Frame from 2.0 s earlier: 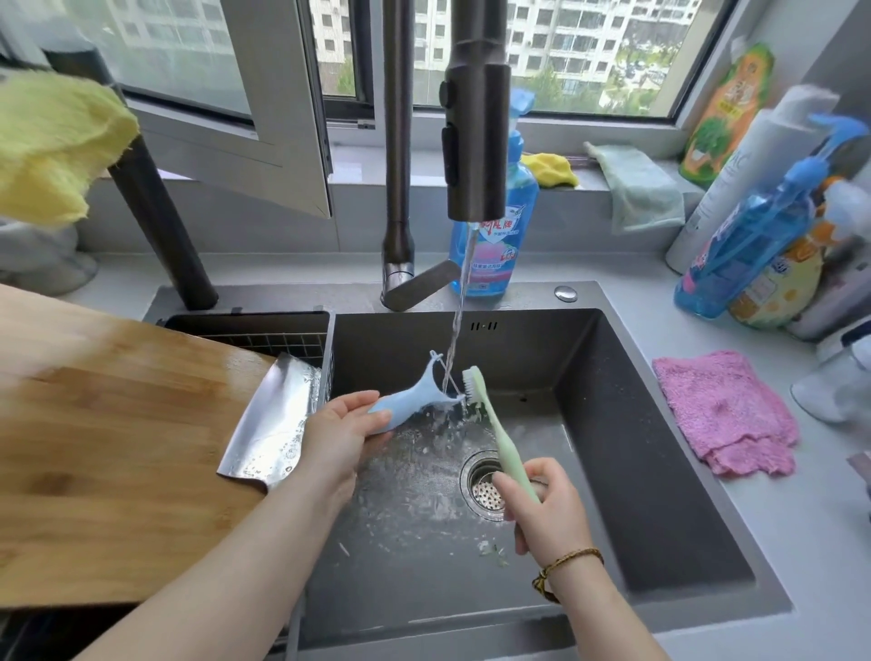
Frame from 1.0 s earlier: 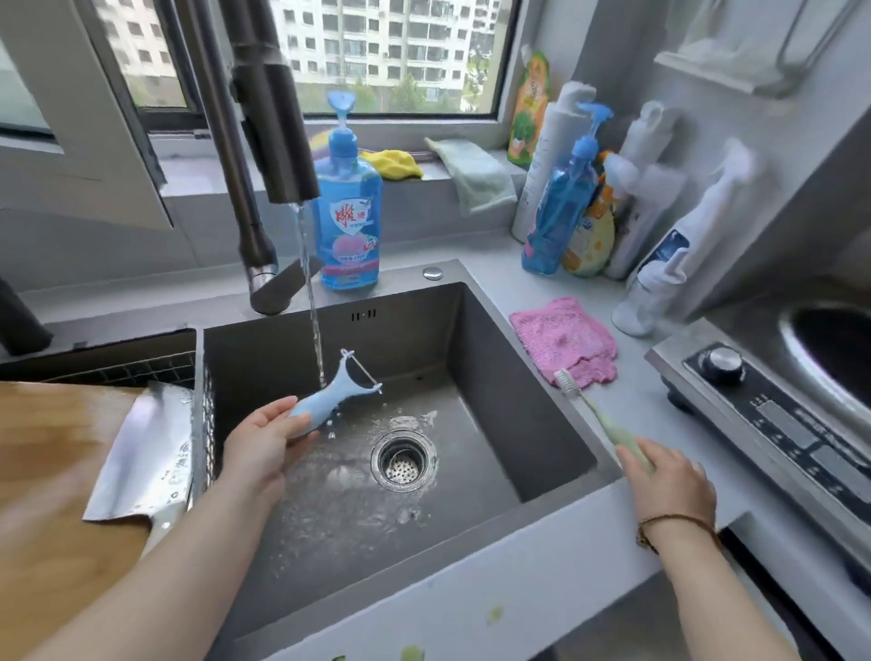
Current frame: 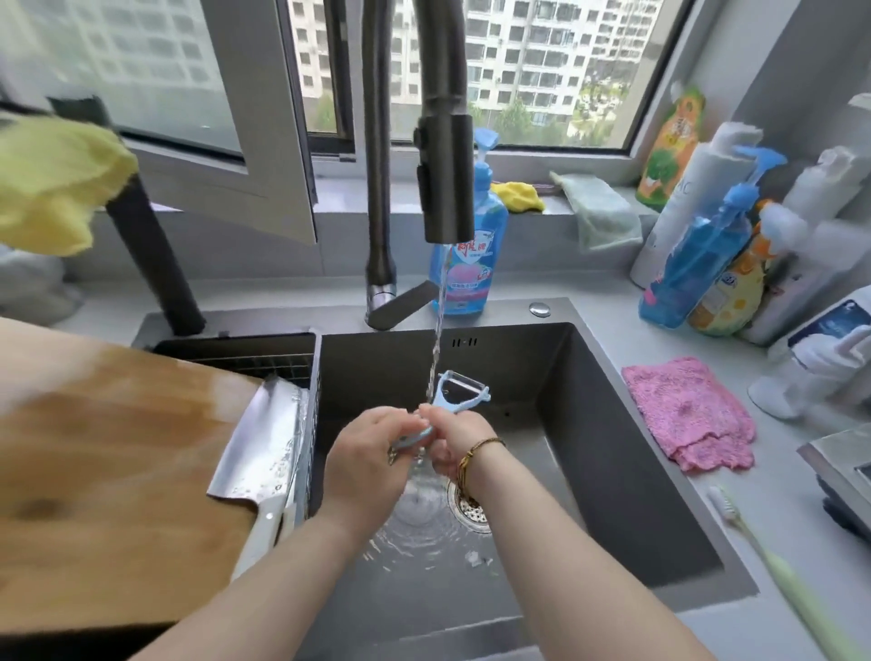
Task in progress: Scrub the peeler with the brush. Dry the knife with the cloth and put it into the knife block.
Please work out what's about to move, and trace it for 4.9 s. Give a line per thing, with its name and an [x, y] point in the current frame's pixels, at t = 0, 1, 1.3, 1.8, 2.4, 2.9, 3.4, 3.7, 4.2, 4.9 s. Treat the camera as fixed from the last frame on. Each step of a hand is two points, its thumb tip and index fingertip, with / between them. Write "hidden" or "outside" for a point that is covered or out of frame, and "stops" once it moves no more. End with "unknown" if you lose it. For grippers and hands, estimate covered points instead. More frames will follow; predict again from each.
light blue peeler: [435, 413] [427, 409] [413, 416] [207, 473] [169, 627] [169, 625] [194, 609] stops
left hand: [416, 439]/[424, 410] [392, 426]/[395, 420] [389, 438]/[387, 432] [175, 468]/[172, 456] [157, 580]/[184, 571] [165, 600]/[192, 574] [320, 448]/[313, 391] [294, 457]/[331, 399] [214, 417]/[234, 378] outside
right hand: [419, 406]/[425, 423] [394, 407]/[388, 396] [400, 415]/[393, 426] [319, 459]/[310, 454] [314, 469]/[303, 463] [331, 463]/[330, 447] [345, 342]/[388, 298] [364, 323]/[411, 281] [272, 306]/[300, 241] outside

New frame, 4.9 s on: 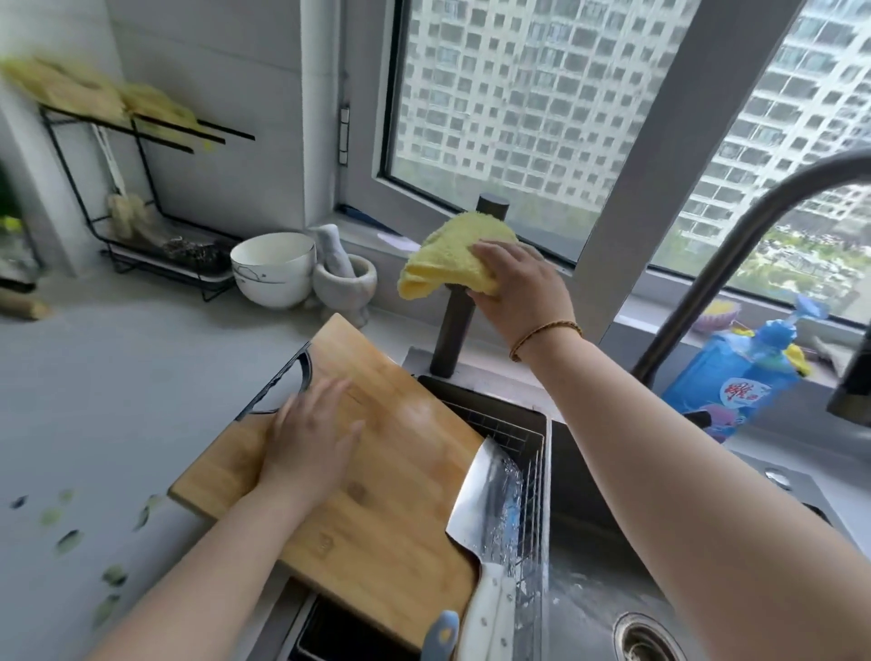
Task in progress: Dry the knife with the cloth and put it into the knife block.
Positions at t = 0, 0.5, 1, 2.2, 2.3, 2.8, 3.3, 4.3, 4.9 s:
fluffy yellow cloth: [456, 255] [539, 304] [618, 590] outside outside outside outside [607, 601] [628, 588]
white-handled cleaver: [480, 518] [480, 518] [480, 518] [480, 518] [480, 518] [480, 518] [480, 518] [481, 510] [491, 483]
left hand: [361, 408]/[351, 362] [534, 319]/[522, 225] [635, 583]/[639, 566] outside outside outside [509, 587]/[503, 583] [491, 607]/[482, 595] [484, 553]/[480, 563]
right hand: [468, 280]/[468, 239] [565, 278]/[537, 247] [661, 582]/[711, 602] outside outside outside outside/[631, 660] [622, 591]/[618, 582] [642, 575]/[641, 561]

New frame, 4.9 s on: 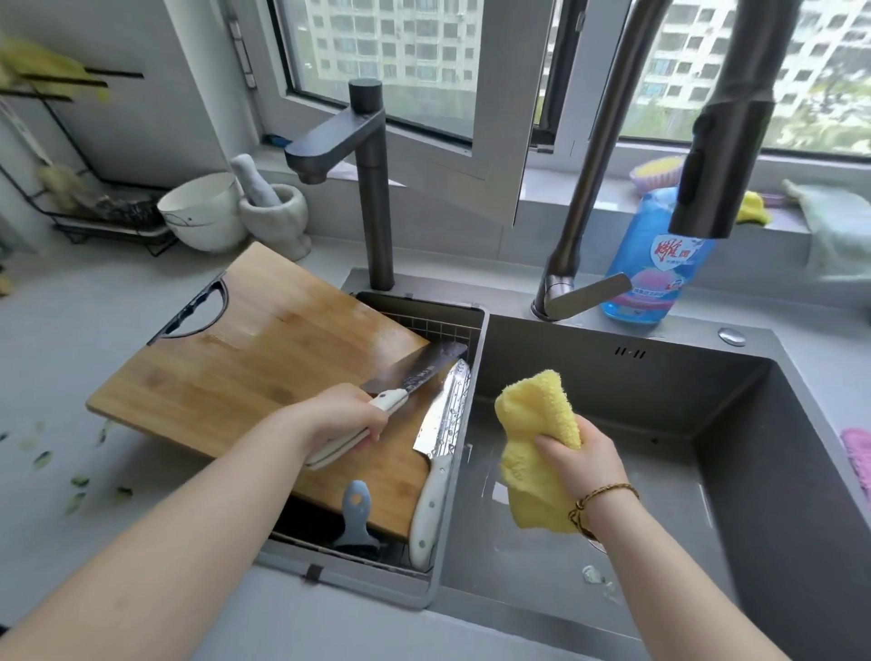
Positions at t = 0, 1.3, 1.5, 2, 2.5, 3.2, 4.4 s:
fluffy yellow cloth: [538, 447] [472, 419] [427, 427] [434, 408] [493, 421] [504, 417] [422, 432]
white-handled cleaver: [412, 375] [454, 443] [484, 426] [495, 422] [461, 441] [462, 441] [491, 425]
left hand: [383, 428]/[377, 436] [433, 494]/[424, 462] [431, 491]/[422, 462] [433, 489]/[422, 459] [434, 490]/[420, 467] [435, 487]/[424, 463] [429, 487]/[412, 484]
right hand: [534, 431]/[534, 419] [461, 440]/[474, 427] [421, 468]/[427, 460] [433, 417]/[441, 410] [489, 430]/[495, 435] [498, 425]/[510, 429] [429, 456]/[438, 468]

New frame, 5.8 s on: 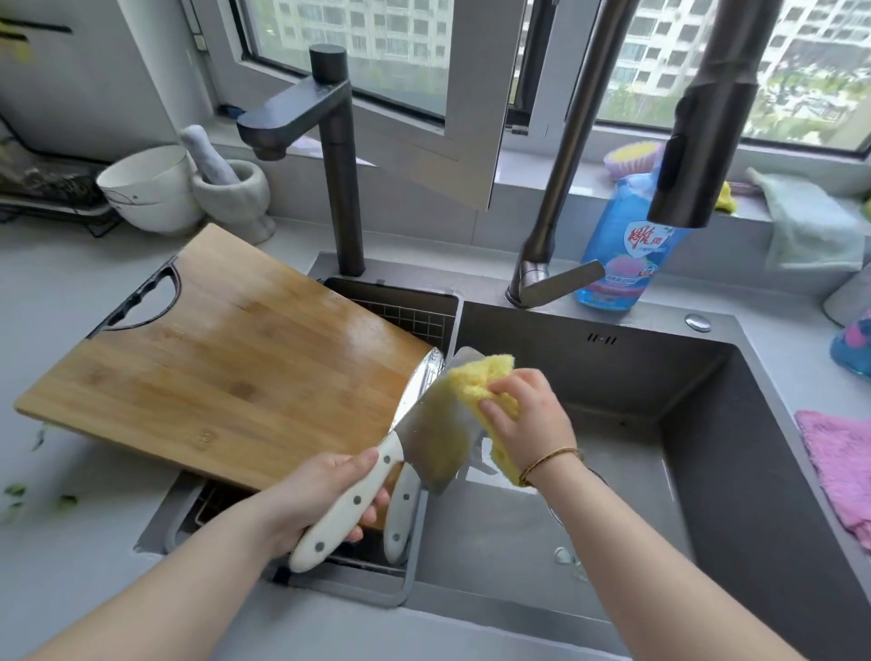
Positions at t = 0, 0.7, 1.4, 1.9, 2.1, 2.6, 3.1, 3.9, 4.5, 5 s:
fluffy yellow cloth: [486, 395] [419, 418] [429, 440] [438, 422] [493, 390] [492, 381] [473, 399] [517, 408] [410, 372] [355, 352]
white-handled cleaver: [437, 429] [434, 429] [454, 410] [458, 411] [444, 429] [447, 423] [446, 427] [457, 420] [413, 420] [317, 370]
left hand: [383, 449]/[389, 491] [384, 473]/[381, 488] [398, 454]/[403, 442] [391, 454]/[400, 441] [391, 453]/[403, 439] [400, 450]/[410, 436] [400, 450]/[409, 438] [409, 449]/[417, 442] [390, 415]/[402, 384] [311, 368]/[325, 317]
right hand: [479, 392]/[484, 379] [411, 416]/[402, 402] [415, 458]/[406, 452] [433, 420]/[422, 417] [487, 361]/[485, 347] [488, 358]/[486, 350] [471, 404]/[461, 396] [507, 391]/[499, 378] [411, 436]/[383, 344] [304, 356]/[323, 318]

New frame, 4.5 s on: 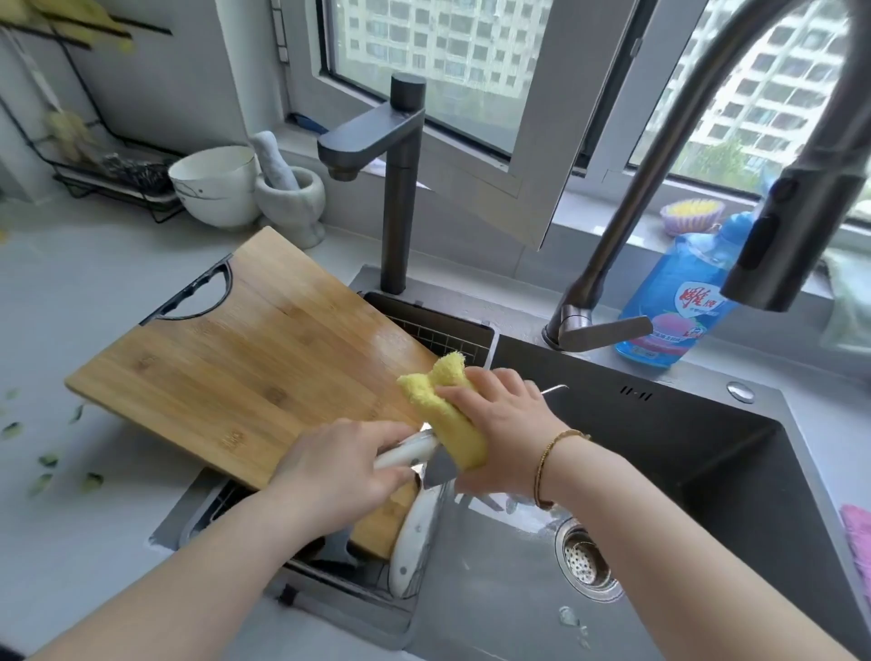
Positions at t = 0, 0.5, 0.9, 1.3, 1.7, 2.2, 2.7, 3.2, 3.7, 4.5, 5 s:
fluffy yellow cloth: [446, 406] [401, 384] [293, 343] outside hidden hidden outside outside outside outside outside
white-handled cleaver: [444, 457] [361, 398] [193, 326] hidden hidden hidden hidden hidden hidden hidden hidden
left hand: [421, 448]/[436, 418] [361, 397]/[379, 346] unknown
right hand: [439, 473]/[422, 374] [351, 381]/[374, 345] [213, 350]/[262, 313] outside unknown

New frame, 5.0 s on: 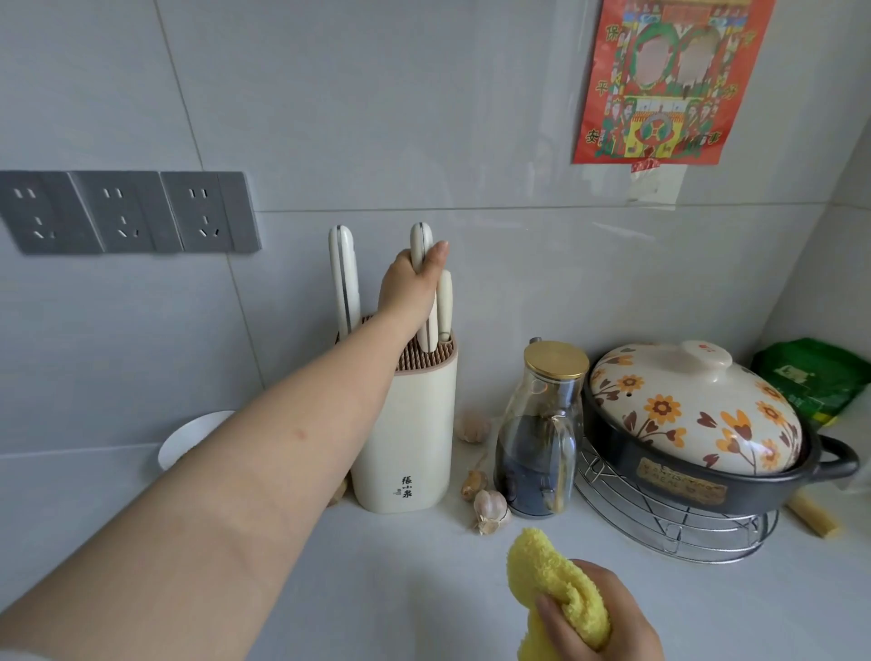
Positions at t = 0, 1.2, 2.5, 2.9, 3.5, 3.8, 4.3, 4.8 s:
fluffy yellow cloth: [554, 590] outside hidden hidden hidden hidden hidden hidden
white-handled cleaver: [429, 324] [433, 279] hidden hidden hidden hidden hidden hidden
left hand: [439, 239]/[432, 263] [441, 294]/[430, 279] unknown
right hand: [525, 623]/[538, 579] outside unknown

